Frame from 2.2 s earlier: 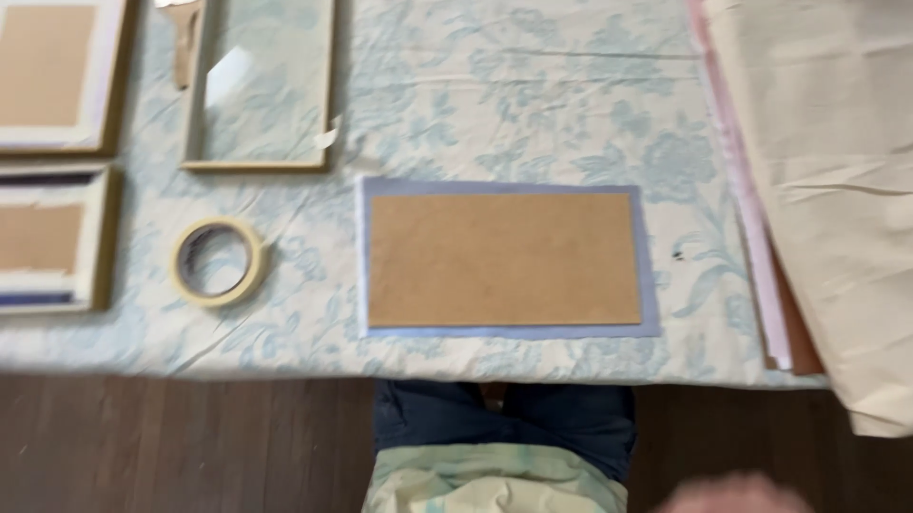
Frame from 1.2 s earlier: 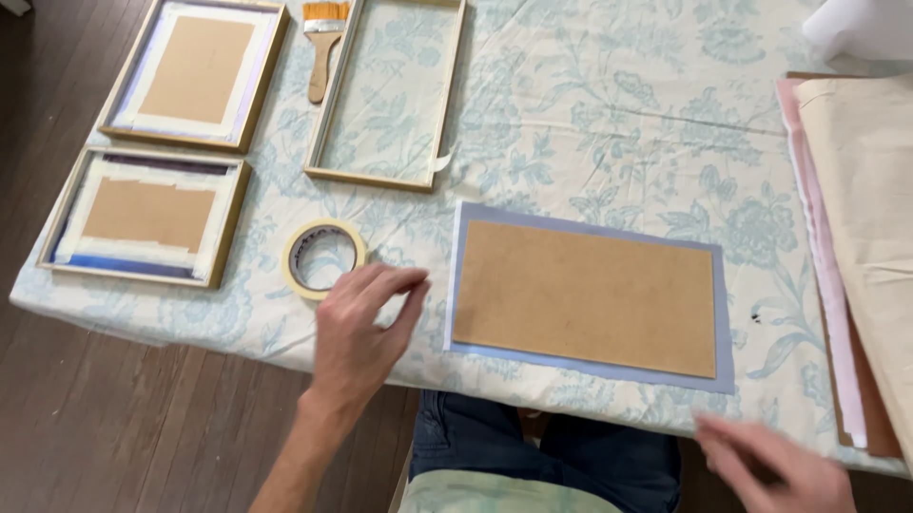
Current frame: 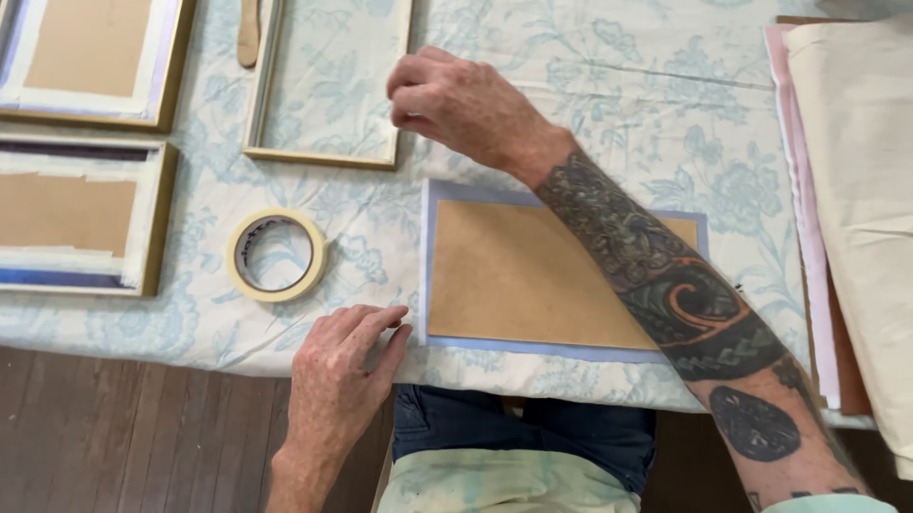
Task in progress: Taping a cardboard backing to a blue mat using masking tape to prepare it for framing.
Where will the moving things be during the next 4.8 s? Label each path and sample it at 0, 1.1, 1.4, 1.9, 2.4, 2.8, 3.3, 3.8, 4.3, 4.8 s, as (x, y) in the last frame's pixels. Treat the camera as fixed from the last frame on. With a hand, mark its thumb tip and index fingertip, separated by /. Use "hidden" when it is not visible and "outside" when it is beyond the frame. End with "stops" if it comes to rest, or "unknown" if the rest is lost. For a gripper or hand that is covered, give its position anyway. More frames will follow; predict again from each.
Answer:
left hand: (404, 328)/(403, 312) (548, 184)/(555, 175) (546, 188)/(549, 181) (542, 189)/(546, 181) (530, 207)/(528, 200) (530, 204)/(528, 205) (530, 216)/(531, 208) (536, 209)/(539, 192) (544, 205)/(541, 187) (550, 202)/(542, 184)
right hand: (397, 120)/(412, 124) (582, 181)/(578, 170) (585, 184)/(575, 172) (582, 183)/(572, 174) (585, 185)/(576, 176) (586, 185)/(578, 177) (585, 186)/(574, 178) (584, 189)/(575, 184) stops

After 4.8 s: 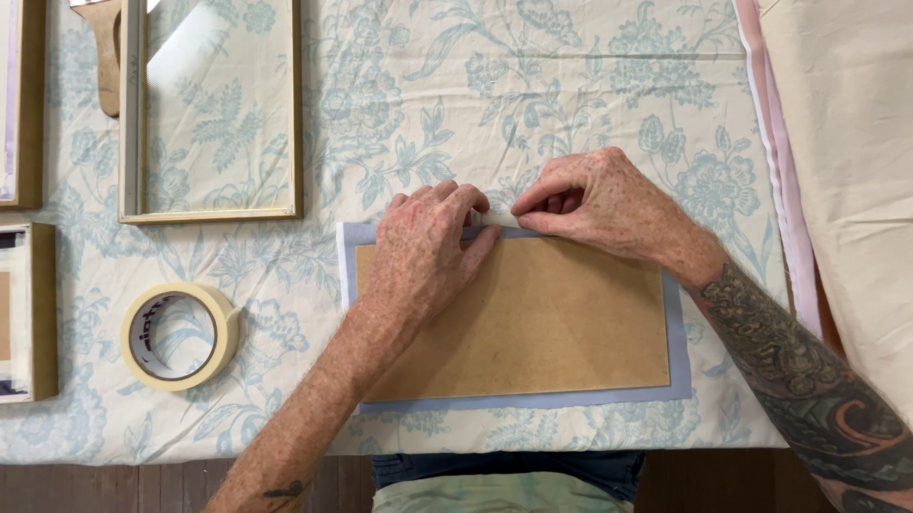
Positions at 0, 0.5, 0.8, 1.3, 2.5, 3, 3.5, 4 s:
short strip of masking tape: (498, 219) (497, 219) (500, 218) (502, 216) (501, 230) (505, 239) (503, 248) (504, 250)
left hand: (491, 231)/(481, 210) (492, 230)/(480, 211) (490, 229)/(480, 210) (480, 224)/(463, 201) (489, 244)/(490, 230) (490, 245)/(490, 238) (491, 247)/(486, 248) (488, 251)/(487, 248)
right hand: (524, 224)/(512, 215) (524, 219)/(512, 212) (544, 218)/(531, 212) (531, 237)/(517, 234) (515, 236)/(510, 226) (520, 242)/(520, 235) (523, 250)/(521, 247) (523, 251)/(522, 247)

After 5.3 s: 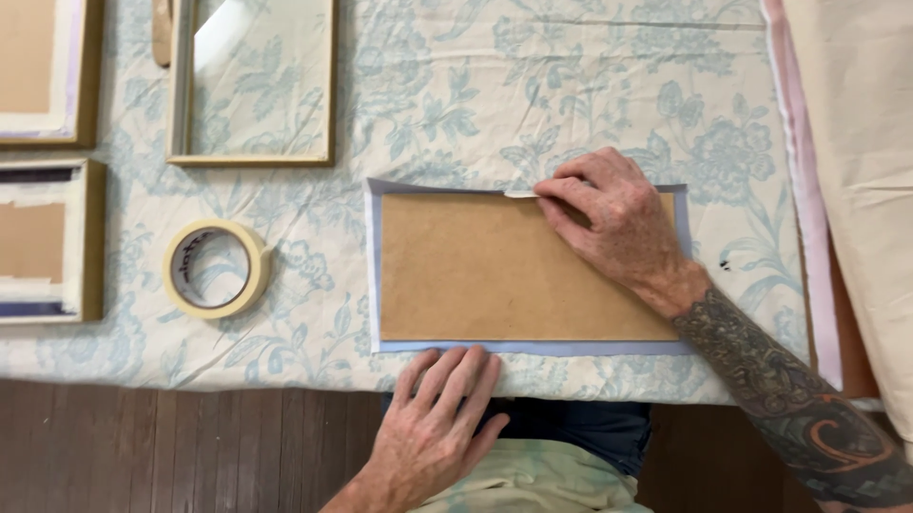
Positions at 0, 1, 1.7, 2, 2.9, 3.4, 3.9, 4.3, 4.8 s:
left hand: (509, 413)/(494, 361) (527, 409)/(498, 349) (449, 343)/(430, 304) (443, 337)/(427, 306) (521, 241)/(526, 227) (497, 213)/(513, 191) (505, 209)/(515, 202) stops

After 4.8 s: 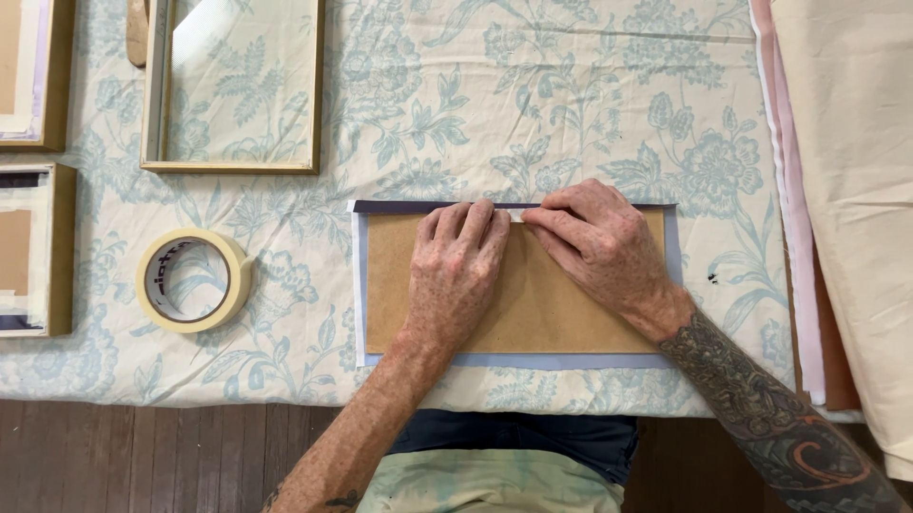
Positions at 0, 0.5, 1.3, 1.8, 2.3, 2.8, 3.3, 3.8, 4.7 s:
left hand: (494, 224)/(503, 217) (494, 225)/(501, 218) (495, 236)/(503, 220) (505, 254)/(502, 222) (520, 268)/(502, 223) (525, 282)/(502, 225) (525, 288)/(502, 226) (511, 275)/(491, 216) (235, 337)/(220, 300)
right hand: (533, 219)/(530, 215) (534, 219)/(531, 216) (533, 221)/(531, 220) (542, 230)/(540, 227) (558, 253)/(539, 221) (556, 262)/(545, 227) (552, 259)/(531, 234) (546, 258)/(526, 216) (236, 314)/(201, 259)

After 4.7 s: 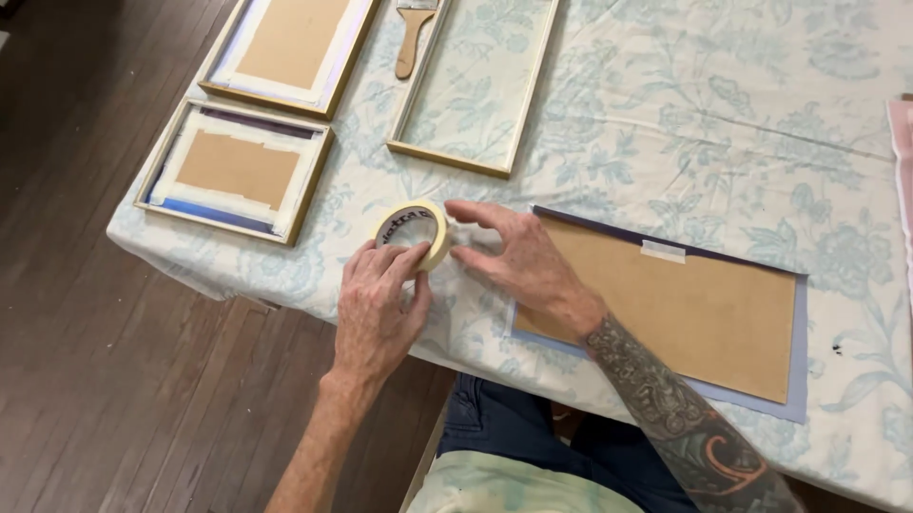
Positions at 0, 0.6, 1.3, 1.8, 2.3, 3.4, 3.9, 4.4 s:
roll of masking tape: (411, 237) (426, 255) (440, 253) (426, 255) (412, 228) (420, 236) stops
short strip of masking tape: hidden (484, 254) (487, 250) (475, 247) hidden (650, 403) (653, 398) (640, 390)
left hand: (423, 278)/(430, 244) (459, 266)/(476, 236) (479, 254)/(477, 251) (460, 251)/(466, 253) (456, 240)/(454, 227) (630, 386)/(631, 384) (630, 390)/(631, 387) (616, 364)/(611, 370)
right hand: (451, 253)/(444, 205) (500, 253)/(502, 233) (487, 254)/(487, 244) (478, 251)/(479, 247) (518, 414)/(510, 397) (673, 409)/(662, 401) (653, 420)/(653, 406) (652, 410)/(654, 400)

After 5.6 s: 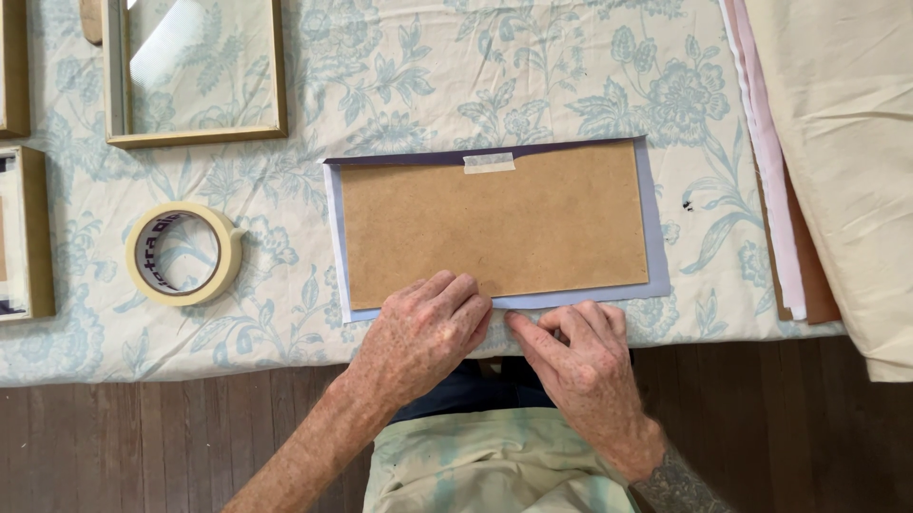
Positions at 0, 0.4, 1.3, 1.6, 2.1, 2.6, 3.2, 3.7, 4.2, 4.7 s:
short strip of masking tape: (501, 322) (500, 323) (501, 323) (508, 326) (520, 319) (519, 318) (514, 307) (509, 298) (505, 287) (504, 283)
left hand: (484, 296)/(467, 317) (484, 299)/(468, 318) (488, 313)/(476, 320) (509, 348)/(499, 309) (520, 361)/(501, 309) (509, 334)/(500, 309) (508, 315)/(498, 314) (494, 300)/(483, 311) (489, 286)/(478, 291) (482, 278)/(478, 285)
right hand: (521, 324)/(511, 313) (522, 324)/(510, 312) (525, 325)/(510, 313) (525, 328)/(513, 313) (544, 315)/(535, 310) (526, 325)/(533, 312) (523, 305)/(523, 306) (524, 296)/(525, 293) (520, 290)/(530, 283) (523, 284)/(537, 279)

